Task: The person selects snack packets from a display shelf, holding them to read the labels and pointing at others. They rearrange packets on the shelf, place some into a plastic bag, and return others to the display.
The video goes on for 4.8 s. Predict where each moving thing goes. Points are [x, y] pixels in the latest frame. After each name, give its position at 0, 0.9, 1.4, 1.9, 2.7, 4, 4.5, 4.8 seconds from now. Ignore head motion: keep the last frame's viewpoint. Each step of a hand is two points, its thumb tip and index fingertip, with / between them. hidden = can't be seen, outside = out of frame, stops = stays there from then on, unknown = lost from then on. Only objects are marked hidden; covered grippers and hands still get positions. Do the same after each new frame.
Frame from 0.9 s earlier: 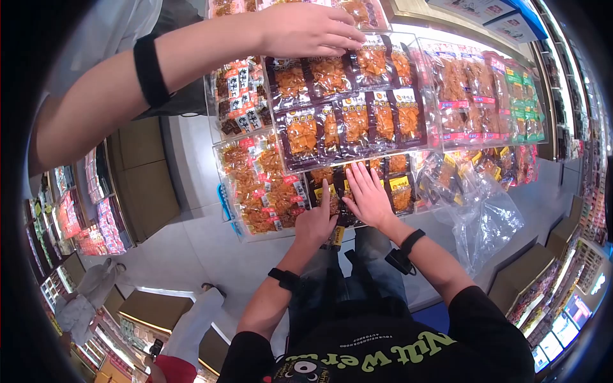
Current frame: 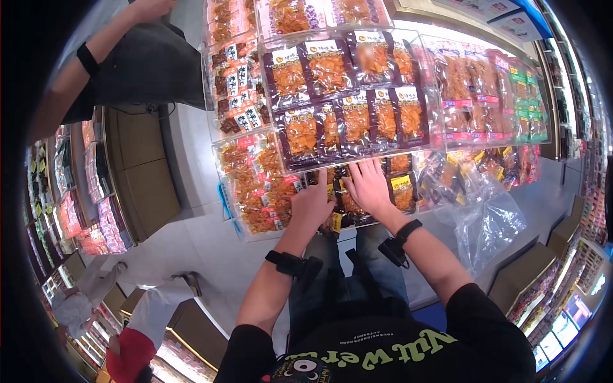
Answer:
black and yellow snack packet: [329, 223] [330, 222] [329, 222] [335, 221] outside [571, 281] [551, 240] [527, 180]
left hand: [335, 204]/[320, 164] [334, 204]/[317, 166] [333, 204]/[318, 164] [326, 209]/[315, 183] outside [439, 316]/[445, 291] [485, 257]/[486, 242] [514, 243]/[512, 227]
right hand: [345, 180]/[351, 158] [345, 185]/[346, 163] [352, 186]/[346, 163] [360, 195]/[357, 173] unknown

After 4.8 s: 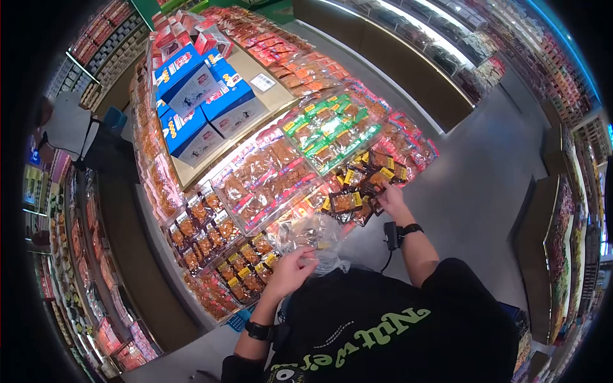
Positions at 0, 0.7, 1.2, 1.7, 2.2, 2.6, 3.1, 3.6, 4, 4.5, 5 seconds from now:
black and yellow snack packet: [379, 181] [355, 181] [355, 181] hidden hidden hidden hidden hidden hidden hidden hidden
clear plastic bag: [312, 239] [305, 244] [297, 251] [306, 242] [299, 244] [297, 238] [293, 242] [270, 259] [236, 294] stops
bunch of black and yellow snack packets: hidden hidden hidden hidden hidden hidden hidden hidden [305, 231] [209, 244] [159, 296]
left hand: [314, 261]/[312, 250] [305, 272]/[302, 261] [288, 279]/[287, 274] [255, 304]/[246, 292] [249, 319]/[240, 311] [242, 307]/[227, 298] [237, 304]/[222, 298] [223, 311]/[215, 304] [234, 291]/[227, 283] [201, 288]/[201, 259] [169, 313]/[169, 302]
right hand: [384, 181]/[382, 181] [339, 256]/[337, 260] [323, 261]/[314, 255] [304, 264]/[296, 255] [303, 253]/[299, 246] [295, 253]/[292, 244] [309, 238]/[307, 235] [285, 238]/[282, 229] [308, 231]/[304, 217] [209, 247]/[213, 213] [164, 296]/[162, 283]

